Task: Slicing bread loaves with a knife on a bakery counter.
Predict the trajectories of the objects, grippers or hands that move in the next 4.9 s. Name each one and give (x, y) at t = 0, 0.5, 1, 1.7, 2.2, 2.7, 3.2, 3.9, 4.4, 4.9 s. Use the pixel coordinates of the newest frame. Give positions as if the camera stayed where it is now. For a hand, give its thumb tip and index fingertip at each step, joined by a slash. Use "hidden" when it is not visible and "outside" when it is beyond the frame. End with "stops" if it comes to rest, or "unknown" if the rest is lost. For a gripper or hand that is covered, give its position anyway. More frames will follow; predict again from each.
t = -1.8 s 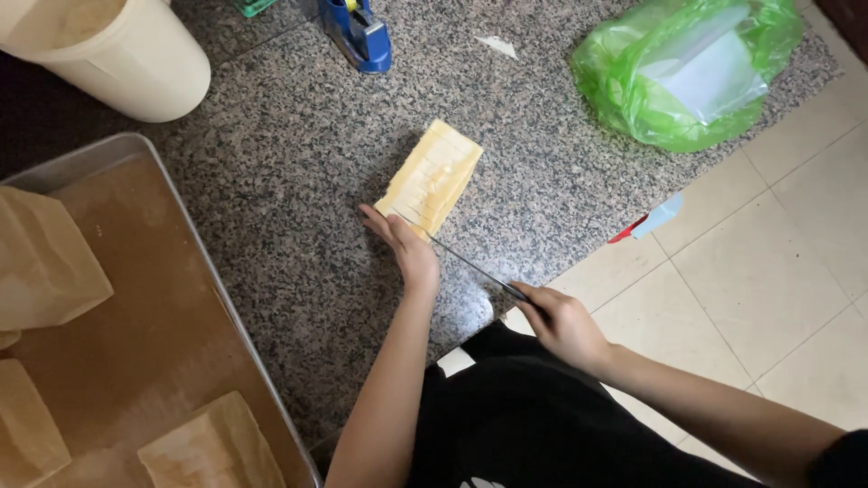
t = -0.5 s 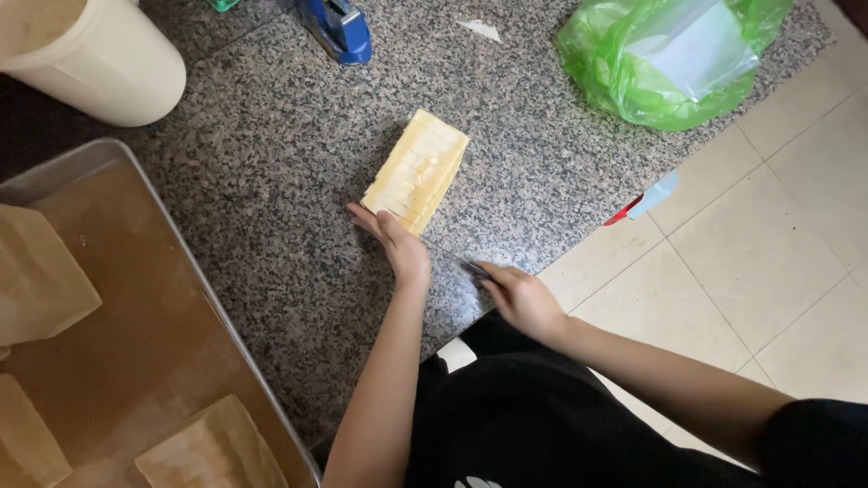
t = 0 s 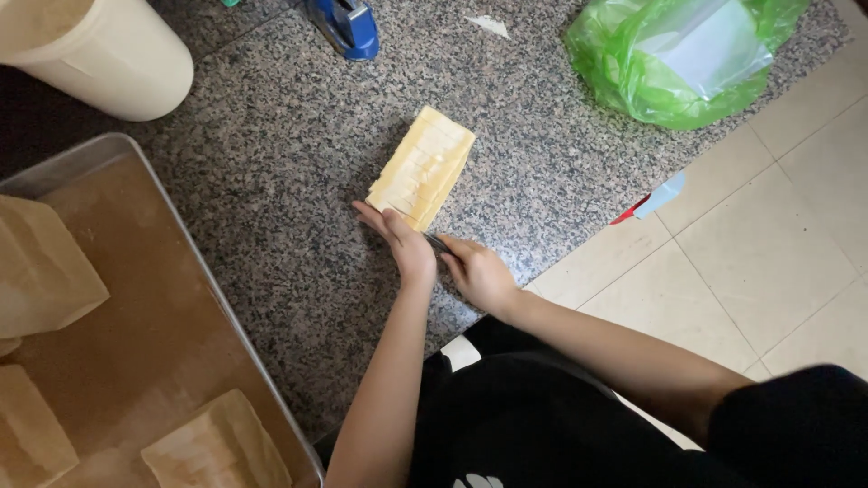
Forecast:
long bread knife with black handle: (429, 237) (525, 284) (554, 157) (546, 174) stops
pale golden bread loaf: (422, 169) (421, 174) (419, 176) (411, 186) (426, 166) (412, 173) (83, 447) outside (121, 485) (121, 485)
golden bread loaf with browned top: (30, 428) (30, 428) (30, 428) (30, 428) (30, 428) (30, 428) (30, 428) (30, 428) outside outside
left hand: (387, 208)/(356, 200) (388, 209)/(354, 205) (429, 227)/(357, 185) (372, 199)/(382, 211) (393, 210)/(360, 215) (390, 211)/(355, 209) outside outside (43, 416)/outside outside
right hand: (446, 258)/(440, 239) (567, 309)/(557, 294) (594, 220)/(594, 194) (431, 120)/(435, 157) (487, 118)/(473, 130) (451, 152)/(443, 149) (20, 458)/(71, 390) outside (250, 364)/(243, 358) (465, 259)/(453, 256)

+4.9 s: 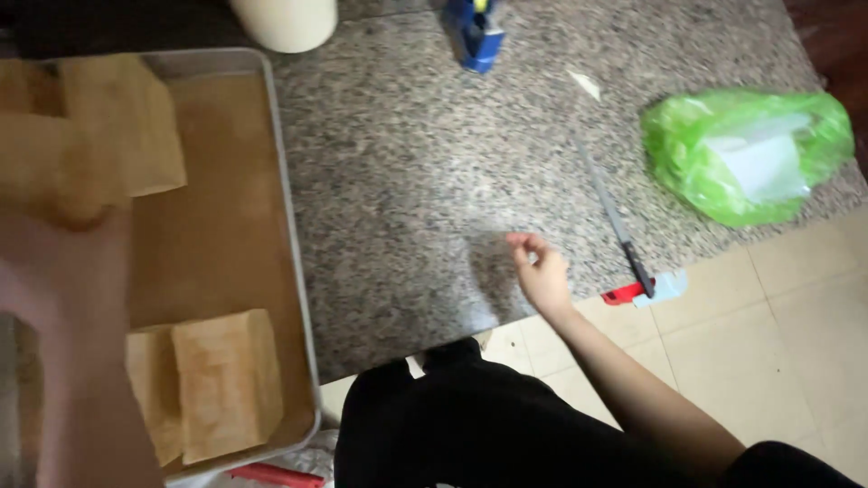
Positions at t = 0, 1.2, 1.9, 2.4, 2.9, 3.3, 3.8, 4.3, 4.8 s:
long bread knife with black handle: (608, 203) (581, 152) (562, 190) (524, 131) (534, 150) (557, 193) (538, 172) (534, 172) (555, 194)
golden bread loaf with browned top: (57, 169) (477, 158) (483, 153) (483, 152) (483, 154) (483, 158) stops
left hand: (115, 181)/(54, 167) (509, 182)/(485, 122) (522, 170)/(500, 115) (516, 168)/(498, 113) (515, 173)/(500, 116) stops
right hand: (519, 250)/(509, 246) (597, 233)/(601, 209) (594, 251)/(588, 229) (559, 193)/(554, 175) (565, 207)/(561, 192) (587, 249)/(583, 230) (558, 205)/(552, 190) (548, 195)/(543, 181) (581, 232)/(574, 220)

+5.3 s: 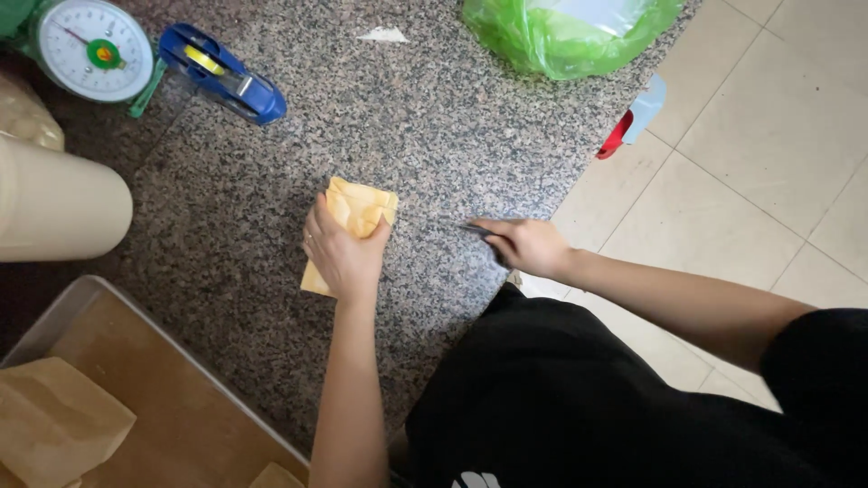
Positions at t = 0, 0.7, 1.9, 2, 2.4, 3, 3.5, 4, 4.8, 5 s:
long bread knife with black handle: (434, 221) (433, 217) (425, 220) (426, 220) (377, 210) (360, 209) (405, 220) (434, 224) (422, 222) (366, 212)
right hand: (486, 238)/(473, 224) (489, 240)/(476, 225) (494, 245)/(481, 228) (493, 245)/(481, 227) (441, 226)/(425, 215) (420, 225)/(404, 213) (468, 237)/(457, 220) (492, 246)/(482, 231) (477, 242)/(468, 230) (418, 230)/(410, 217)

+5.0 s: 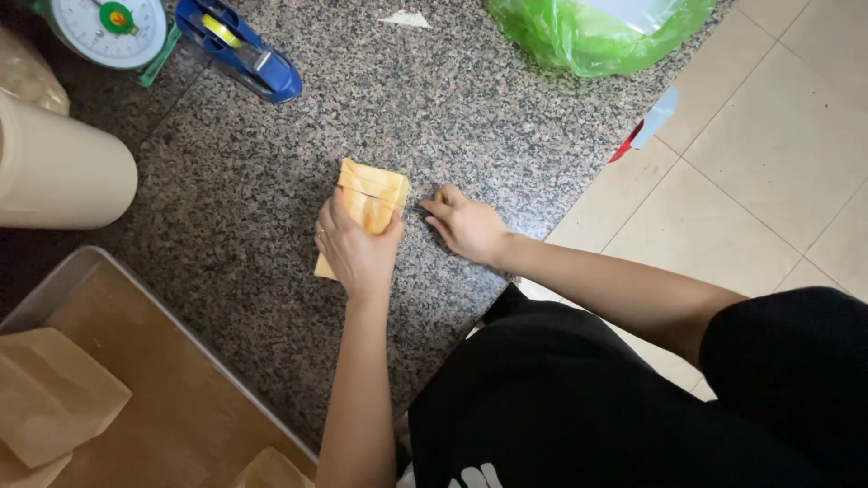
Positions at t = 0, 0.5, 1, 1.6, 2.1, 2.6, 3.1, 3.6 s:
long bread knife with black handle: (380, 199) (440, 216) (440, 227) (440, 229) (390, 214) (409, 223) (437, 228) (450, 232)
left hand: (395, 221)/(342, 192) (396, 224)/(338, 195) (397, 233)/(341, 204) (396, 233)/(338, 205) (395, 233)/(339, 204) (393, 232)/(338, 203) (393, 230)/(338, 202) (388, 229)/(332, 207)
right hand: (431, 222)/(424, 207) (501, 243)/(493, 228) (503, 253)/(493, 236) (501, 258)/(493, 242) (432, 237)/(427, 222) (442, 237)/(435, 220) (491, 248)/(485, 231) (499, 251)/(490, 234)

